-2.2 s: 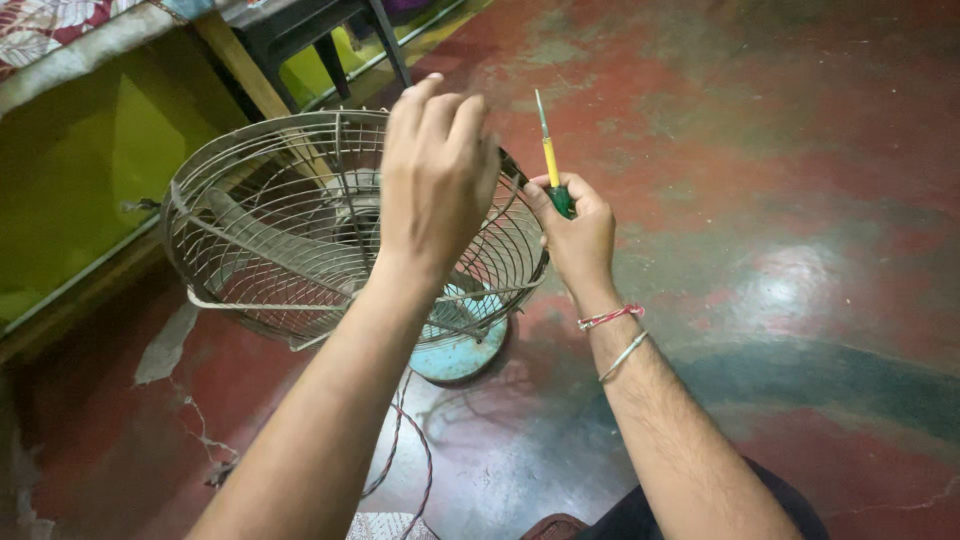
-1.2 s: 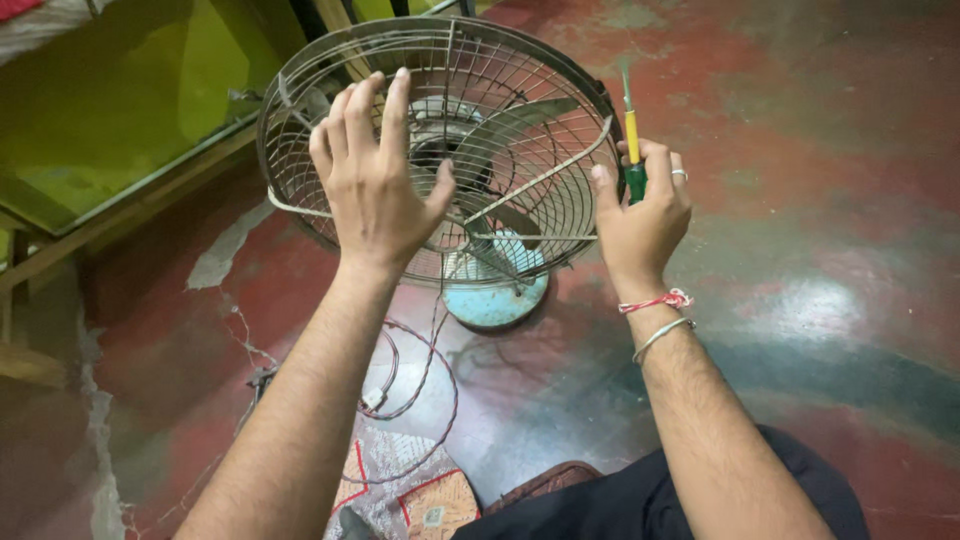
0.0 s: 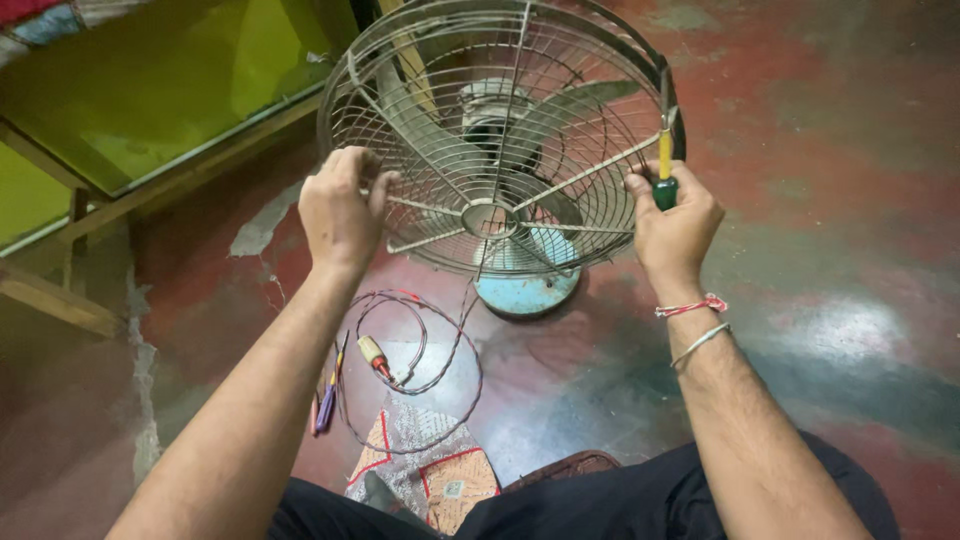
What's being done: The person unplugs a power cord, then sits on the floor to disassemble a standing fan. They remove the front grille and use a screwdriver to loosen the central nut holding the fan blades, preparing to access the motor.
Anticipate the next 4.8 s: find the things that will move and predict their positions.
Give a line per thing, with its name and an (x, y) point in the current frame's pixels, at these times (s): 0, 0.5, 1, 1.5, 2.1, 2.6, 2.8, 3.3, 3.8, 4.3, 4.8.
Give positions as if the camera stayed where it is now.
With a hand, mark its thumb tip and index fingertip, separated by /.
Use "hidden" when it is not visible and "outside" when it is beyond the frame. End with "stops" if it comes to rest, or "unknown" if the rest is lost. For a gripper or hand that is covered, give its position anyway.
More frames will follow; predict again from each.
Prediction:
green and yellow screwdriver: (665, 156) (725, 115) outside outside outside outside (910, 222) (546, 246) (504, 309) (497, 304) (506, 281)
round wire front grille: (495, 150) (511, 136) (721, 186) (848, 328) (871, 421) (874, 396) (811, 347) stops
twisted power cord with white plug: (408, 360) (408, 360) (408, 360) (408, 360) (408, 360) (408, 360) (408, 360) (408, 360) (378, 350) (346, 327) (350, 339)
left hand: (394, 175)/(372, 169) (388, 173)/(364, 168) (594, 229)/(563, 224) (748, 308)/(722, 288) (782, 355)/(764, 335) (710, 358)/(712, 335) (594, 344)/(596, 319) (466, 359)/(447, 341) (441, 361)/(438, 353) (406, 345)/(403, 336) (442, 311)/(439, 308)
right hand: (631, 177)/(638, 174) (675, 139)/(681, 135) (943, 141)/(957, 125) outside outside outside (865, 251)/(869, 253) (534, 277)/(548, 270) (499, 325)/(512, 314) (493, 319)/(506, 310) (495, 298)/(510, 294)

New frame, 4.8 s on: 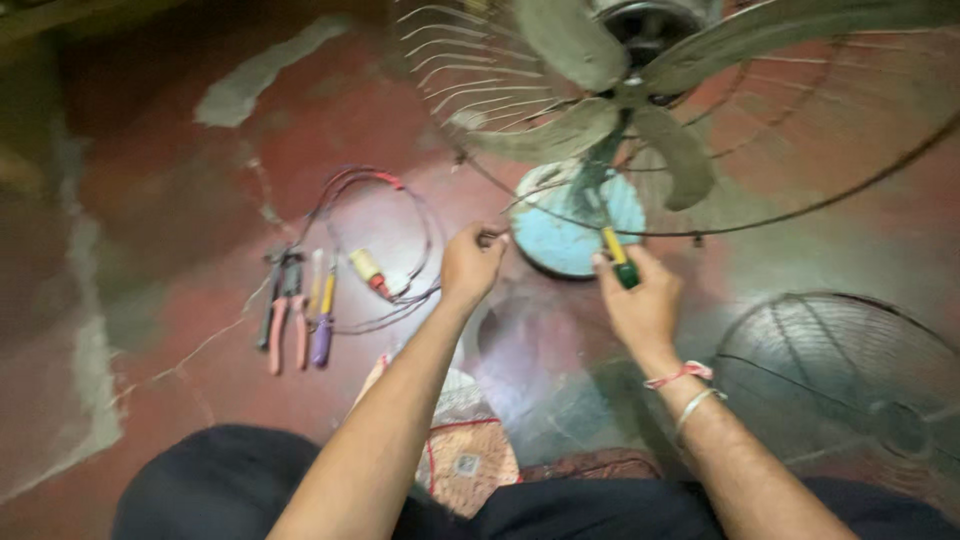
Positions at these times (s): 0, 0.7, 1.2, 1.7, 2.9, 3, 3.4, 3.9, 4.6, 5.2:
green and yellow screwdriver: (614, 246) (462, 264) (393, 203) (404, 190) (796, 238) (833, 246) (923, 274) (841, 258) (836, 264) (830, 270)
metal fan with blue base: (630, 93) (630, 93) (630, 93) (630, 93) (630, 93) (636, 118) (643, 136) (632, 139) (640, 141) (640, 141)
twisted power cord with white plug: (375, 247) (397, 284) stops
small oil bottle with red nozzle: (369, 272) (370, 250) (370, 233) (345, 214) (394, 317) stops
left hand: (497, 245)/(491, 239) (366, 254)/(365, 254) (359, 229)/(362, 226) (356, 230)/(342, 220) (543, 223)/(526, 197) (567, 226)/(550, 204) (565, 157)/(542, 114) (611, 137)/(560, 80) (615, 170)/(589, 176) (688, 261)/(658, 200)
right hand: (593, 263)/(609, 262) (457, 289)/(457, 276) (382, 219)/(380, 215) (388, 207)/(386, 205) (745, 248)/(748, 236) (788, 253)/(793, 241) (870, 260)/(898, 246) (812, 258)/(844, 241) (816, 258)/(820, 259) (808, 268)/(828, 248)

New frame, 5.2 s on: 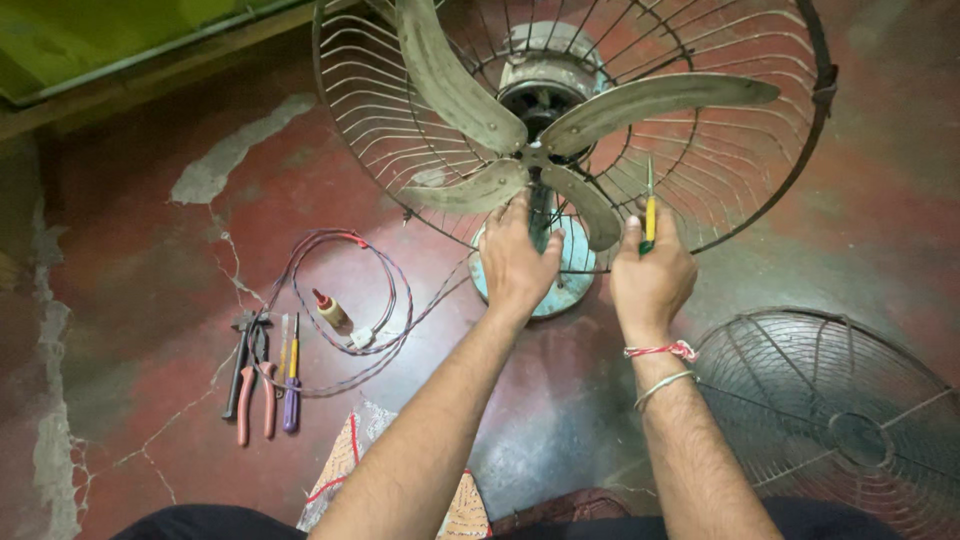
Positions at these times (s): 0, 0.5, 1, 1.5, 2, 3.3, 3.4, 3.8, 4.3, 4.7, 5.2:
green and yellow screwdriver: (651, 219) (652, 233) (635, 261) (626, 272) (572, 229) (503, 182) (497, 182) (493, 187) (500, 181) (494, 177) (495, 173)
metal fan with blue base: (534, 154) (536, 149) (522, 191) (519, 188) (505, 168) (494, 180) (493, 186) (477, 186) (490, 192) (494, 191) (497, 189)
left hand: (556, 235)/(522, 191) (552, 220)/(525, 193) (533, 260)/(506, 238) (520, 271)/(498, 239) (460, 193)/(413, 174) (420, 176)/(412, 164) (420, 181)/(412, 162) (413, 158)/(405, 154) (413, 167)/(410, 168) stops
right hand: (634, 220)/(646, 202) (631, 235)/(643, 212) (619, 262)/(628, 247) (612, 274)/(621, 255) (577, 262)/(588, 226) (513, 199)/(523, 181) (504, 197)/(512, 177) (506, 201)/(519, 180) (516, 192)/(526, 168) (507, 189)/(519, 161) (510, 185)/(518, 154)

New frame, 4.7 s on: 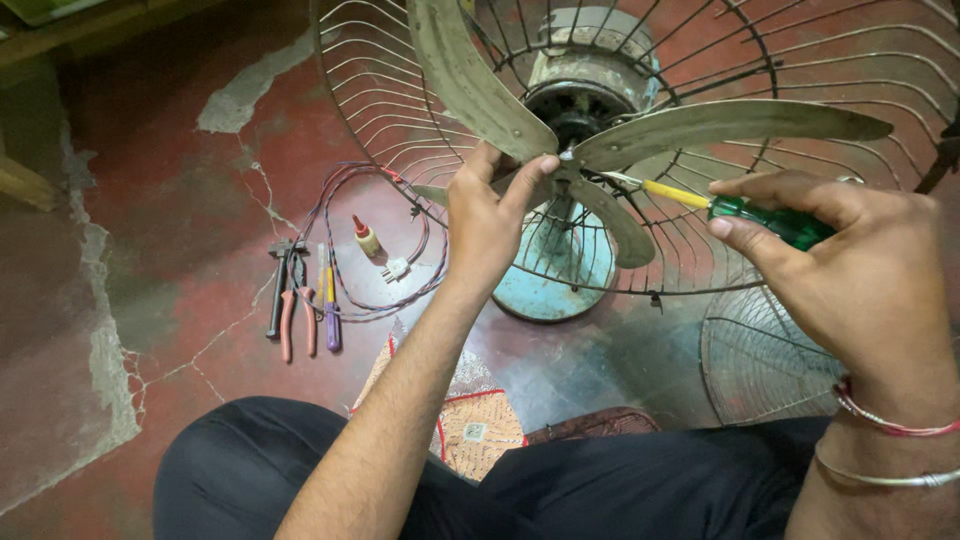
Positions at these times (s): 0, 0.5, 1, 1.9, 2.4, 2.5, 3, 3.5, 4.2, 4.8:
green and yellow screwdriver: (693, 199) (696, 195) (697, 196) (696, 196) (687, 203) (689, 204) (699, 204) (699, 203) (679, 220) (679, 217)
right hand: (716, 220)/(735, 183) (721, 216)/(738, 175) (720, 214)/(735, 176) (723, 213)/(735, 183) (707, 214)/(732, 205) (712, 216)/(736, 208) (718, 218)/(749, 206) (714, 219)/(750, 209) (703, 234)/(716, 224) (696, 229)/(715, 220)

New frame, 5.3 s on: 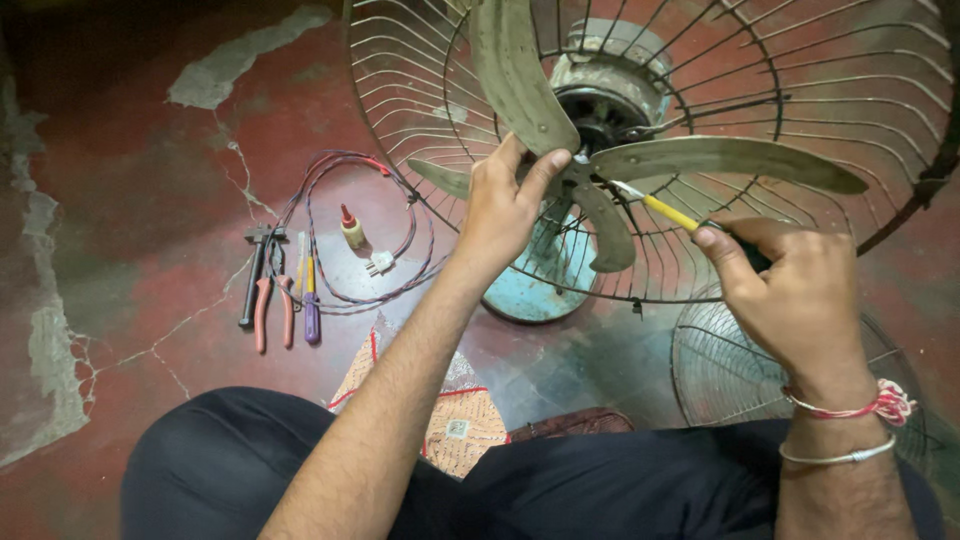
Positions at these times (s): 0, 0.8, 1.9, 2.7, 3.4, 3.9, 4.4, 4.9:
green and yellow screwdriver: (681, 220) (671, 212) (653, 187) (628, 137) (616, 100) (623, 97) (609, 91) (620, 92)
metal fan with blue base: (581, 165) (565, 161) (560, 141) (546, 124) (544, 123) (553, 126) (544, 126) (554, 126)
left hand: (562, 154)/(550, 134) (529, 123)/(536, 114) (503, 110)/(528, 122) (489, 110)/(516, 105) (530, 139)/(487, 144) (569, 164)/(524, 84) (559, 150)/(521, 92) (567, 152)/(528, 86)
right hand: (700, 231)/(716, 233) (679, 238)/(698, 210) (669, 207)/(688, 196) (654, 144)/(678, 144) (656, 103)/(682, 68) (668, 89)/(688, 47) (650, 83)/(674, 44) (652, 93)/(677, 47)

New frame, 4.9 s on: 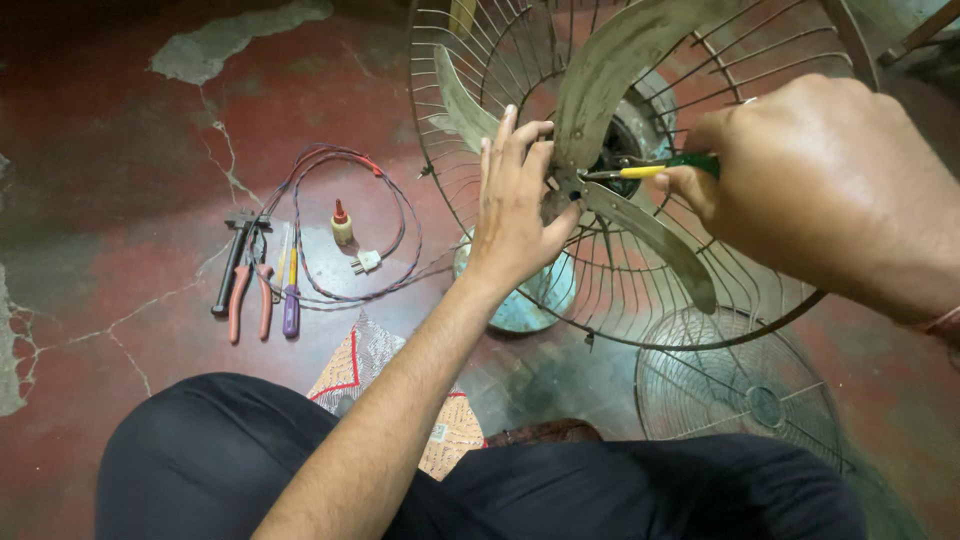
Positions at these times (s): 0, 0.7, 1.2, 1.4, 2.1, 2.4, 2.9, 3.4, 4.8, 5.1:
green and yellow screwdriver: (646, 171) (649, 161) (644, 157) (641, 158) (657, 151) (659, 141) (664, 145) (649, 141) (658, 135) (663, 141)
metal fan with blue base: (571, 181) (573, 172) (570, 171) (570, 169) (576, 166) (577, 167) (580, 171) (581, 167) (588, 166) (589, 170)
left hand: (576, 206)/(559, 142) (581, 203)/(561, 139) (578, 200)/(556, 138) (579, 199)/(558, 136) (581, 196)/(560, 131) (583, 196)/(561, 131) (588, 200)/(564, 134) (586, 195)/(563, 129) (596, 197)/(574, 131) (595, 199)/(575, 133)
right hand: (676, 179)/(699, 149) (688, 167)/(718, 150) (680, 160)/(708, 140) (668, 167)/(707, 141) (688, 163)/(718, 141) (700, 126)/(705, 115) (728, 142)/(732, 139) (706, 126)/(723, 120) (718, 116)/(714, 100) (723, 119)/(738, 102)

